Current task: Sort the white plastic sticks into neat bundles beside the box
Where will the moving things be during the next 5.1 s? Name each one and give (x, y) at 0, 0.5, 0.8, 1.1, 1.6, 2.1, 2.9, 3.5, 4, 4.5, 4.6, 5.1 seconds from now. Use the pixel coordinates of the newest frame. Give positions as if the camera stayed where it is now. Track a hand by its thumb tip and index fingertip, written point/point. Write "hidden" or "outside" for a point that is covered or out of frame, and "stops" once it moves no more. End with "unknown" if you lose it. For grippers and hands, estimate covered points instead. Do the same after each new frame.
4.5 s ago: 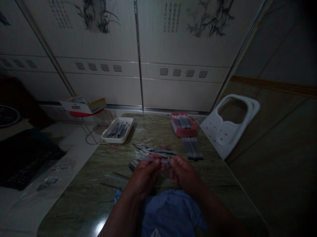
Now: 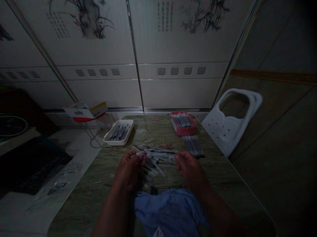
translucent white pen with dark tip: (162, 157) (161, 158) (160, 158) (160, 159) (161, 164) (163, 165) (161, 163) (198, 143) (198, 144) hidden hidden hidden
left hand: (143, 156)/(137, 153) (143, 156)/(140, 154) (145, 157)/(142, 155) (147, 157)/(145, 152) (150, 155)/(150, 152) (153, 155)/(152, 152) (152, 154)/(150, 150) (149, 154)/(146, 150) (148, 154)/(146, 152) (140, 153)/(136, 151) stops
right hand: (177, 156)/(177, 161) (173, 157)/(174, 162) (173, 158)/(173, 162) (168, 164)/(168, 162) (166, 169)/(163, 168) (167, 170)/(165, 169) (171, 170)/(170, 175) (199, 147)/(199, 149) (200, 151)/(199, 150) (190, 153)/(188, 152) (185, 158)/(183, 158) (184, 170)/(183, 169)

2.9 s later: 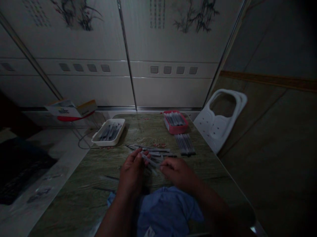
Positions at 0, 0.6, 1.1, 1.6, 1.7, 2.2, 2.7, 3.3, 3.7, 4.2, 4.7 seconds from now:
translucent white pen with dark tip: (153, 163) (189, 142) (189, 142) hidden hidden hidden hidden hidden hidden hidden hidden
translucent white pen barrel: hidden (165, 164) (165, 164) (165, 164) (165, 164) (164, 164) (156, 158) (137, 148) (132, 145) stops
left hand: (143, 154)/(141, 150) (140, 154)/(137, 150) (139, 154)/(137, 152) (131, 154)/(127, 151) (130, 153)/(126, 151) (130, 154)/(127, 152) (146, 155)/(147, 154) (128, 153)/(129, 152) (132, 154)/(131, 151) (137, 155)/(136, 149) (137, 154)/(136, 150)
right hand: (162, 169)/(161, 174) (190, 145)/(190, 148) (191, 149)/(190, 148) (181, 152)/(179, 150) (177, 156)/(175, 156) (176, 168)/(174, 167) (167, 165)/(168, 166) (164, 169)/(160, 166) (163, 170)/(161, 167) (161, 171)/(162, 171) (160, 170)/(158, 173)

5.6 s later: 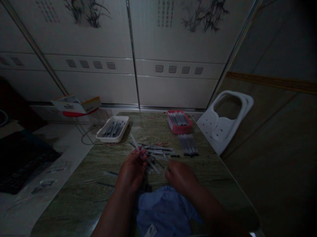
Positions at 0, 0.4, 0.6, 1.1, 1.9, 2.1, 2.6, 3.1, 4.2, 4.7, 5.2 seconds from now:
translucent white pen barrel: (136, 145) (137, 145) (140, 146) (148, 147) (140, 152) (141, 153) (145, 154) (151, 156) (148, 153) stops
thin dark pen refill: (161, 165) (163, 167) (166, 161) (164, 160) (162, 163) (162, 163) (165, 163) (162, 163) hidden hidden hidden
left hand: (141, 153)/(141, 148) (142, 153)/(142, 150) (146, 154)/(146, 151) (154, 158)/(153, 154) (142, 154)/(140, 151) (141, 153)/(139, 151) (148, 155)/(146, 155) (153, 158)/(153, 155) (148, 156)/(147, 154) stops
right hand: (169, 171)/(170, 171) (173, 175)/(173, 174) (174, 169)/(174, 171) (165, 171)/(166, 171) (170, 170)/(173, 174) (171, 170)/(174, 174) (171, 169)/(177, 173) (167, 168)/(165, 171) (176, 158)/(173, 156) (169, 163)/(165, 159) (180, 158)/(177, 158)

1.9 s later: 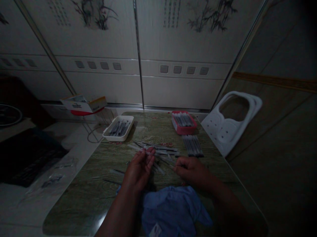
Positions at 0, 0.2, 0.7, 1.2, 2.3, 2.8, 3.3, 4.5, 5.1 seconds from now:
translucent white pen barrel: (146, 151) (146, 152) (150, 154) (156, 156) (153, 152) (154, 153) (153, 153) (154, 154) (156, 155)
small black pen tip: (178, 156) (178, 156) (178, 156) hidden (179, 156) (178, 156) (178, 156) (174, 158) (168, 156)
left hand: (147, 153)/(145, 151) (146, 152)/(144, 151) (153, 155)/(151, 154) (158, 157)/(158, 155) (153, 155)/(152, 153) (154, 155)/(153, 153) (154, 155)/(152, 153) (155, 155)/(154, 154) (158, 156)/(156, 155)
right hand: (176, 170)/(178, 174) (176, 170)/(179, 175) (177, 169)/(182, 174) (172, 168)/(170, 171) (181, 158)/(178, 156) (174, 164)/(169, 159) (184, 158)/(181, 158) (172, 160)/(174, 159) (169, 160)/(170, 159)

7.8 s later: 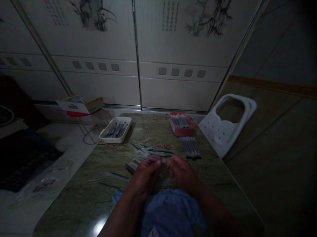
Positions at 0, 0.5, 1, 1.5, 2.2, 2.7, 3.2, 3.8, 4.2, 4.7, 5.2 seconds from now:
translucent white pen barrel: (158, 161) (157, 160) (157, 161) (158, 161) (159, 161) (161, 160) (174, 147) (183, 157) (180, 157) (176, 154) (168, 155)
left hand: (161, 161)/(159, 159) (158, 158)/(158, 159) (160, 160)/(158, 158) (160, 160)/(159, 158) (156, 155)/(159, 166) (159, 158)/(161, 163) (155, 156)/(156, 157) (165, 170)/(167, 157) (166, 170)/(166, 156) (161, 161)/(160, 152) (152, 155)/(150, 150)
right hand: (168, 159)/(168, 169) (167, 162)/(168, 167) (168, 161)/(169, 167) (169, 160)/(170, 167) (170, 159)/(171, 169) (170, 158)/(171, 167) (188, 149)/(187, 156) (193, 152)/(197, 160) (190, 153)/(193, 161) (192, 151)/(193, 158) (184, 153)/(186, 162)

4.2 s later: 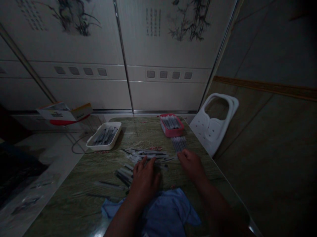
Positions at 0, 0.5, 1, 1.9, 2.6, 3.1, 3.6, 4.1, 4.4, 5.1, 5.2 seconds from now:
translucent white pen barrel: (170, 159) (166, 156) (157, 158) (150, 164) (151, 167) (153, 168) (152, 168) (152, 163) (177, 144) (178, 148) (176, 148)
left hand: (157, 174)/(156, 159) (152, 164)/(150, 155) (141, 160)/(139, 155) (137, 157)/(138, 154) (137, 158)/(138, 155) (138, 158)/(139, 156) (138, 158)/(139, 155) (133, 156)/(130, 151) (130, 156)/(129, 153) stops
right hand: (179, 153)/(182, 161) (181, 151)/(182, 158) (172, 154)/(175, 163) (159, 169)/(156, 170) (157, 175)/(155, 171) (156, 176)/(155, 173) (155, 175)/(154, 172) (166, 167)/(166, 171) (183, 151)/(184, 154) (182, 154)/(186, 158) (182, 153)/(186, 157)

